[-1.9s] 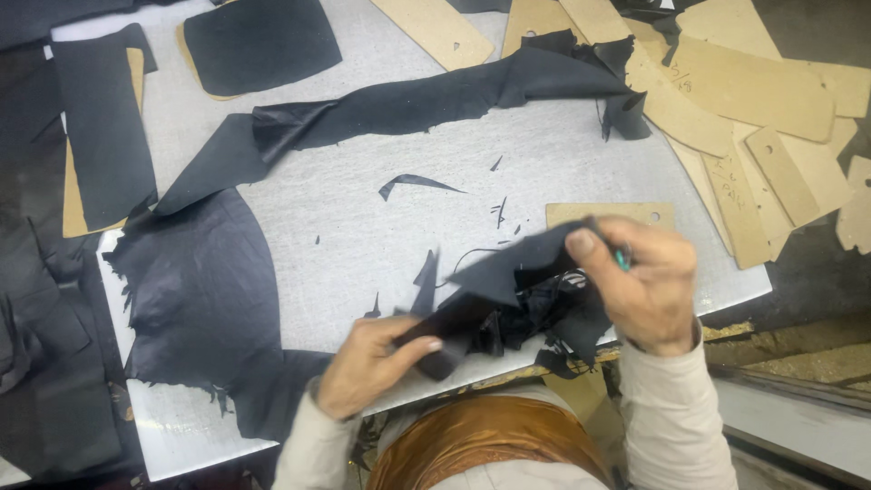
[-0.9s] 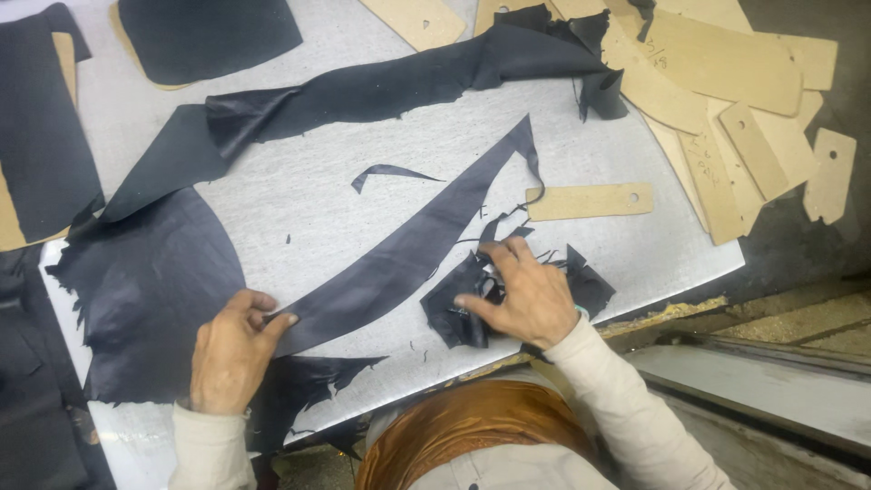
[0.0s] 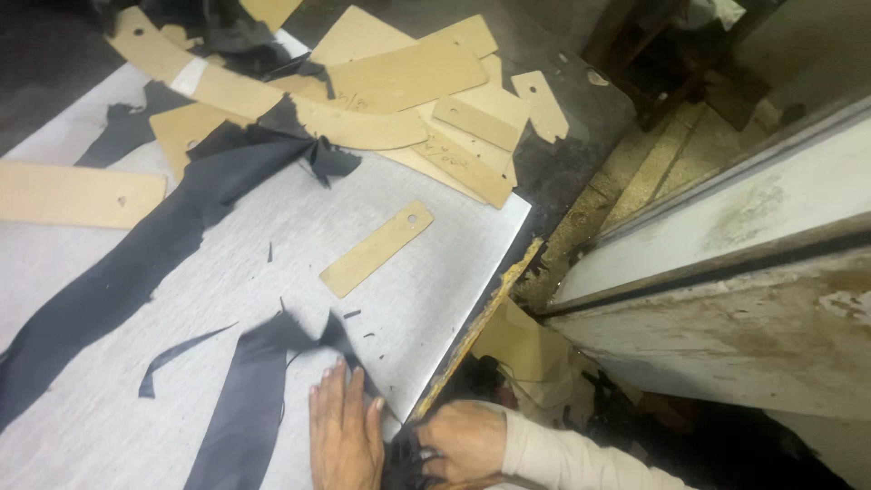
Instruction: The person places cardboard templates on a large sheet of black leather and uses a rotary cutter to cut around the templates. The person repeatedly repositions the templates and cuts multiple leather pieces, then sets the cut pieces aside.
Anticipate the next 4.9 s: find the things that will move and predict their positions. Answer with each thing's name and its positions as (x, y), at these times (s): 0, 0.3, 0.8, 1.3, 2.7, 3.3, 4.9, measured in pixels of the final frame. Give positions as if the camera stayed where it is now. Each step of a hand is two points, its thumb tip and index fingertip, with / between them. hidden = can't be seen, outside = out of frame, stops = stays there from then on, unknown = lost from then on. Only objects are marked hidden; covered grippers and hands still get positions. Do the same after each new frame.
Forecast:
teal-handled cutting knife: (483, 343) (509, 342) (470, 311) (422, 274) (347, 383) (347, 377) (390, 380)
rectangular cardboard template with handwriting: (461, 166) (461, 166) (463, 172) (317, 306) (209, 450) (218, 430) (258, 414)
curved black leather strip: (248, 408) (248, 408) (230, 437) (222, 453) (243, 431) (247, 427) (283, 434)
bunch of black leather scraps: (406, 460) (422, 447) (422, 447) (422, 447) (422, 447) hidden hidden
left hand: (379, 404)/(358, 373) (408, 432)/(390, 397) (373, 326)/(287, 308) outside outside outside (273, 455)/(247, 431)
right hand: (431, 468)/(418, 452) (483, 344)/(480, 329) (482, 198)/(505, 180) (387, 292)/(378, 269) (339, 393)/(330, 363) (344, 389)/(336, 375) (392, 392)/(383, 377)

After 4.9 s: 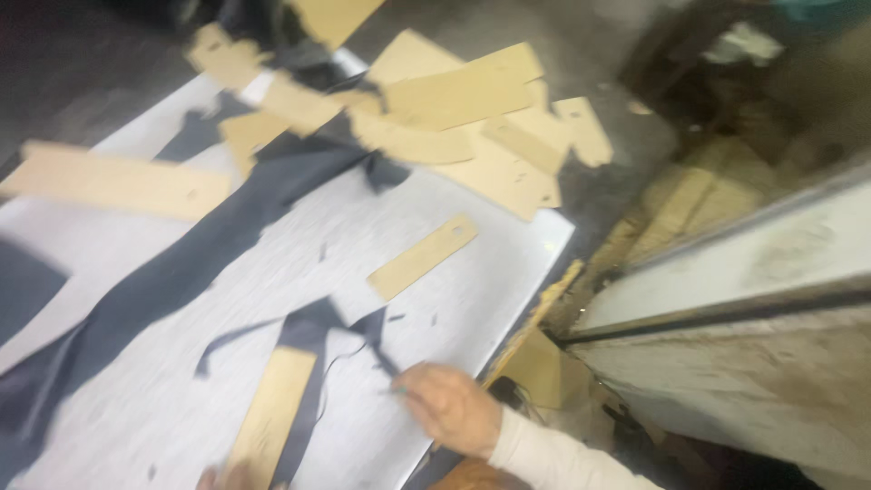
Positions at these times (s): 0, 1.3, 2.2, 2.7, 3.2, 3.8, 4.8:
teal-handled cutting knife: (403, 388) outside (281, 473) (351, 267) (306, 376) (292, 426) (387, 419)
rectangular cardboard template with handwriting: (269, 415) (263, 433) (275, 434) (260, 461) (322, 440) (288, 483) (320, 466)
rectangular black leather piece: hidden hidden hidden hidden (224, 468) outside hidden
angular black leather offcut with thin tail: hidden hidden hidden (314, 331) (266, 292) stops
left hand: (282, 457)/(258, 433) (252, 429)/(271, 375) (263, 432)/(284, 370) (232, 465)/(267, 398) (321, 475)/(289, 443) outside outside
right hand: (404, 400)/(396, 384) outside outside (340, 324)/(321, 331) (277, 394)/(277, 354) (262, 448)/(243, 415) (338, 469)/(323, 426)

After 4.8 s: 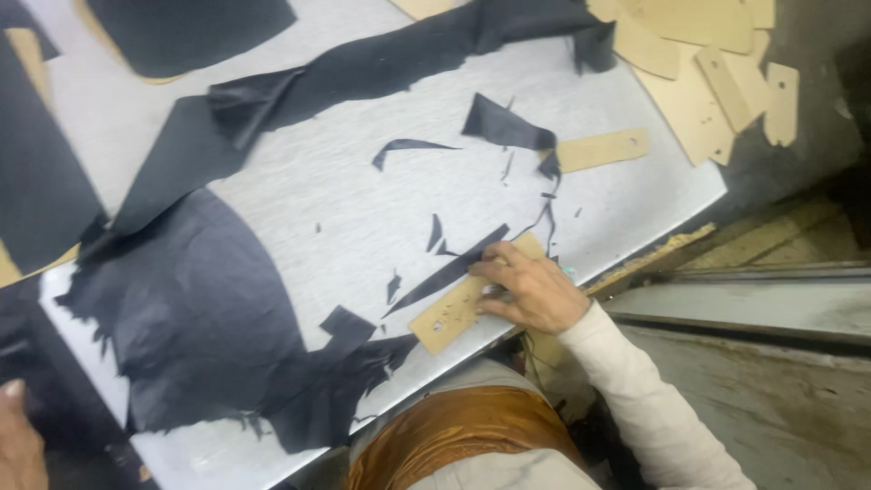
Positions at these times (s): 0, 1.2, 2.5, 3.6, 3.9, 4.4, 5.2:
teal-handled cutting knife: (544, 289) hidden hidden (807, 183) (674, 234) (645, 262) (607, 207)
rectangular cardboard template with handwriting: (474, 295) (475, 262) (650, 138) (655, 132) stops
long ragged black leather strip: (367, 68) (367, 68) (367, 68) (502, 154) (419, 183) (387, 273) (397, 272)
angular black leather offcut with thin tail: (510, 129) (432, 297) hidden hidden hidden hidden hidden
left hand: (61, 394)/(17, 390) (340, 384)/(302, 376) (418, 337)/(412, 324) (380, 165)/(387, 142) (236, 227)/(241, 216) (242, 390)/(232, 365) (481, 317)/(425, 256)
right hand: (481, 307)/(479, 269) (484, 251)/(464, 237) (630, 128)/(653, 109) (761, 160)/(777, 116) (631, 227)/(619, 193) (583, 256)/(583, 237) (578, 198)/(590, 201)

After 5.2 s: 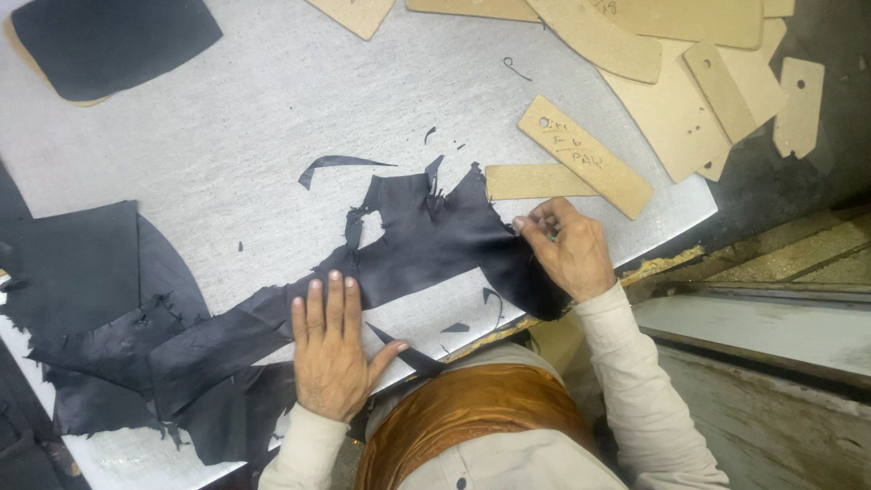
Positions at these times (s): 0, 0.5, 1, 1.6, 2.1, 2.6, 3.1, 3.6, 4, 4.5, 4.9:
teal-handled cutting knife: (551, 231) (528, 238) (568, 281) (521, 236) (521, 279) (614, 215) (524, 276) (501, 265) (554, 256) (382, 204) (367, 188)
rectangular cardboard template with handwriting: (585, 157) (585, 157) (585, 157) (585, 157) (585, 157) (570, 160) (429, 243) (400, 237) (400, 240) (384, 236) (379, 237)
long ragged black leather strip: (313, 299) (337, 290) (328, 299) (316, 260) (284, 303) (278, 294) (260, 328) stops
left hand: (408, 345)/(348, 281) (477, 318)/(424, 241) (454, 226)/(419, 172) (279, 209)/(258, 208) (404, 252)/(349, 197) (433, 310)/(386, 236) (369, 285)/(342, 249) (428, 283)/(380, 238) (435, 286)/(384, 248) (440, 288)/(379, 240) (438, 287)/(381, 240)
right hand: (518, 221)/(535, 223) (507, 237)/(524, 229) (537, 293)/(558, 279) (483, 234)/(488, 223) (486, 275)/(497, 256) (602, 209)/(631, 177) (494, 276)/(481, 266) (469, 273)/(500, 247) (563, 274)/(554, 239) (384, 207)/(382, 194) (382, 209)/(370, 185)

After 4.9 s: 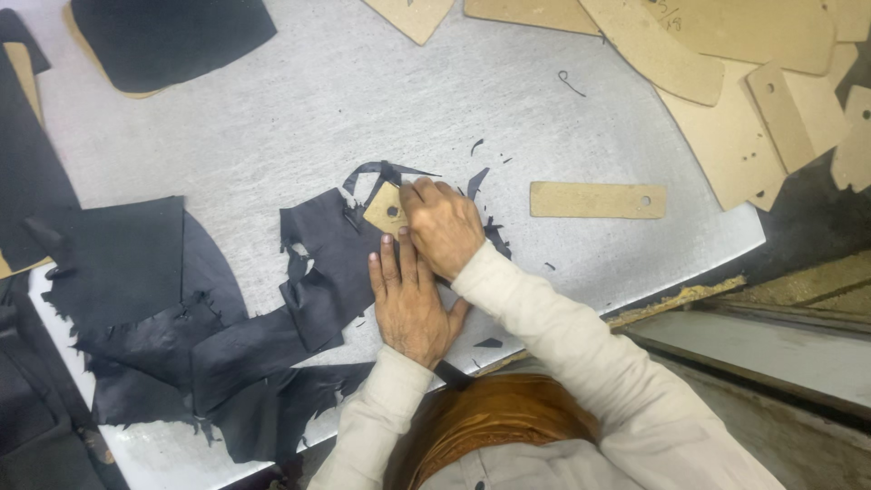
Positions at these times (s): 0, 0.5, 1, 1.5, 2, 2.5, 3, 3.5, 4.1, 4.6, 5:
teal-handled cutting knife: (408, 185) (581, 297) (554, 261) (691, 185) (624, 206) (558, 225) (495, 244) (408, 157) (462, 206) (507, 249) (497, 287)
rectangular cardboard template with handwriting: (425, 240) (434, 239) (434, 244) (432, 244) (440, 261) (438, 253) (433, 251) (441, 258) (429, 243) (543, 173) (543, 173)
rectangular black leather piece: hidden hidden hidden hidden hidden hidden hidden hidden hidden (434, 248) (526, 195)
left hand: (473, 290)/(418, 239) (475, 284)/(414, 235) (479, 286)/(415, 239) (480, 288)/(415, 238) (415, 237)/(405, 208) (416, 234)/(413, 195) (435, 261)/(413, 226) (456, 275)/(419, 235) (416, 260)/(389, 224) (399, 277)/(335, 229) (406, 278)/(339, 226)
right hand: (421, 208)/(411, 183) (589, 310)/(587, 294) (517, 315)/(506, 306) (609, 211)/(597, 203) (390, 264)/(385, 256) (476, 301)/(466, 287) (494, 249)/(492, 236) (379, 229)/(359, 222) (450, 289)/(466, 230) (478, 236)/(497, 210) (551, 201)/(557, 205)

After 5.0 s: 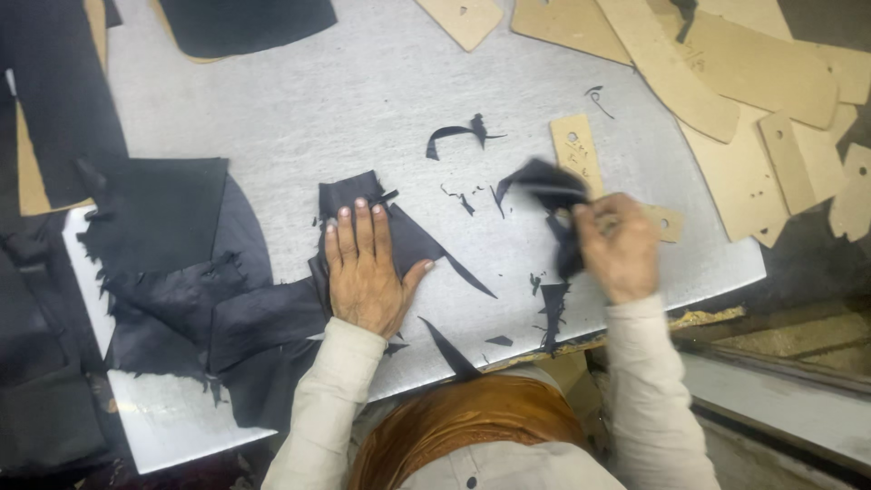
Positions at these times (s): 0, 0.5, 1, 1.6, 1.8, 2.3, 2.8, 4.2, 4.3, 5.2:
teal-handled cutting knife: (521, 281) (504, 329) (482, 289) (444, 251) (431, 238) (552, 258) hidden (571, 303) (570, 305) (601, 287)
rectangular cardboard template with handwriting: (581, 177) (581, 177) (581, 177) (581, 177) (581, 177) (581, 177) (566, 180) (469, 280) stops
long ragged black leather strip: (306, 306) (306, 306) (306, 306) (313, 306) (328, 298) (372, 284) (365, 289) (350, 292) stops
rectangular black leather piece: (555, 197) (440, 370) outside hidden hidden hidden hidden hidden hidden hidden
small frayed black leather offcut: (553, 306) (553, 306) (553, 306) (553, 306) (553, 306) (553, 306) (553, 306) (565, 288) (565, 292) (667, 245)
left hand: (430, 266)/(373, 208) (420, 407)/(420, 396) outside (206, 376)/(137, 362) (325, 342)/(282, 305) (402, 344)/(346, 290) (534, 331)/(491, 253) (414, 318)/(397, 298) stops
right hand: (579, 205)/(584, 210) (470, 343)/(466, 330) (456, 294)/(462, 274) (422, 236)/(445, 213) (414, 237)/(430, 233) (527, 250)/(543, 246) (562, 247)/(593, 227) (548, 298)/(563, 275) (549, 305)/(572, 283) (578, 272)/(580, 262)

